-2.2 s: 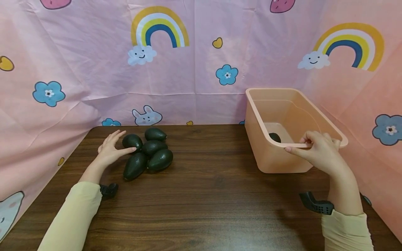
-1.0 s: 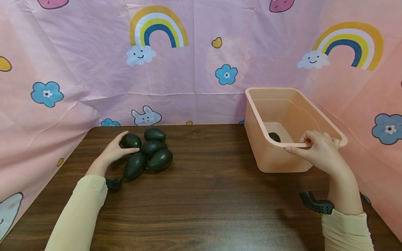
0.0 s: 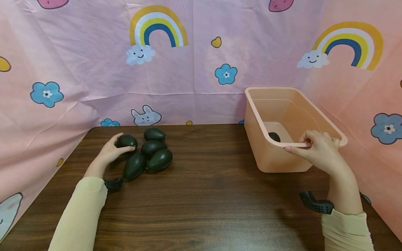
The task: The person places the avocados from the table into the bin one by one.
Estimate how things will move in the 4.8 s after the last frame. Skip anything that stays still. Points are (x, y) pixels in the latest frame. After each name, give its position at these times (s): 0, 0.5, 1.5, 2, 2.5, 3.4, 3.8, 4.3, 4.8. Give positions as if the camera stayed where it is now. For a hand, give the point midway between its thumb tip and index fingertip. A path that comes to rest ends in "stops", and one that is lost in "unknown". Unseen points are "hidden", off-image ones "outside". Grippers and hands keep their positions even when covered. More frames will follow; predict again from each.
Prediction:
dark green avocado: (127, 142) (123, 143) (117, 142) (116, 140) (120, 139) (139, 136) (149, 135) (157, 134) (165, 132)
left hand: (122, 139) (118, 141) (111, 139) (110, 138) (114, 136) (134, 134) (143, 133) (153, 131) (162, 130)

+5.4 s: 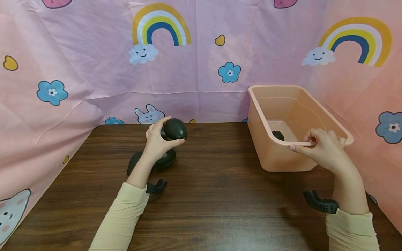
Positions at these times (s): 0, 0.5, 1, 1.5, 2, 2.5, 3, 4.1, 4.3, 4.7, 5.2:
dark green avocado: (175, 130) (181, 129) (187, 129) (195, 127) (202, 127) (209, 127) (220, 125) (245, 122) (251, 121) (260, 120) (270, 119)
left hand: (172, 128) (178, 128) (183, 127) (191, 126) (199, 127) (206, 126) (217, 125) (241, 121) (248, 120) (257, 120) (268, 118)

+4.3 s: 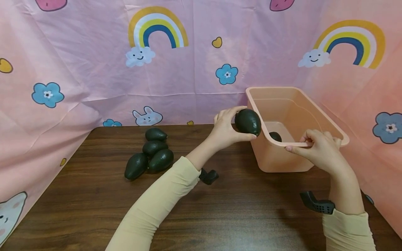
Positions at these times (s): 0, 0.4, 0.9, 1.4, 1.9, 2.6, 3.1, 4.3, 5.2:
dark green avocado: (248, 122) (257, 122) (267, 120) (272, 120) (275, 121) (277, 125) (277, 135) stops
left hand: (245, 122) (254, 121) (265, 119) (270, 119) (273, 119) (274, 123) (273, 123) (265, 125) (256, 131)

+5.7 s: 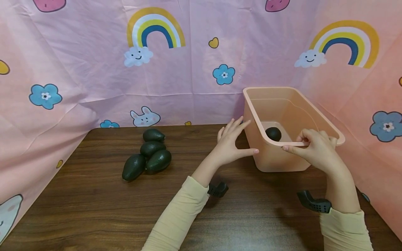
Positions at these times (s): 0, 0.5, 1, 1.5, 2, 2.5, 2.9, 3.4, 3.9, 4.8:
left hand: (248, 135) (242, 136) (237, 138) (229, 139) (224, 139) (217, 141) (211, 142) unknown

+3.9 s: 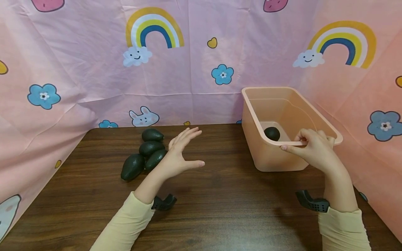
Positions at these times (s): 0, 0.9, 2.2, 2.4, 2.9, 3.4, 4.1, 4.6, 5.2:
left hand: (197, 147) (181, 150) (154, 155) (151, 155) (144, 156) (138, 158) unknown

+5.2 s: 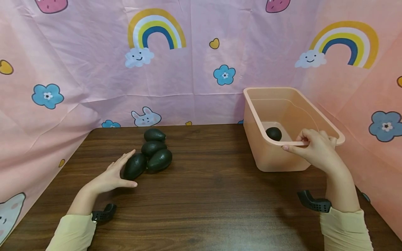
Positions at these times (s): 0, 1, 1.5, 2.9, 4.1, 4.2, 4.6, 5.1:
dark green avocado: (134, 167) (136, 166) (136, 166) (134, 163) (134, 157) (135, 156) (141, 154) (146, 149)
left hand: (130, 166) (129, 165) (130, 166) (129, 162) (131, 156) (131, 156) (137, 153) (143, 149)

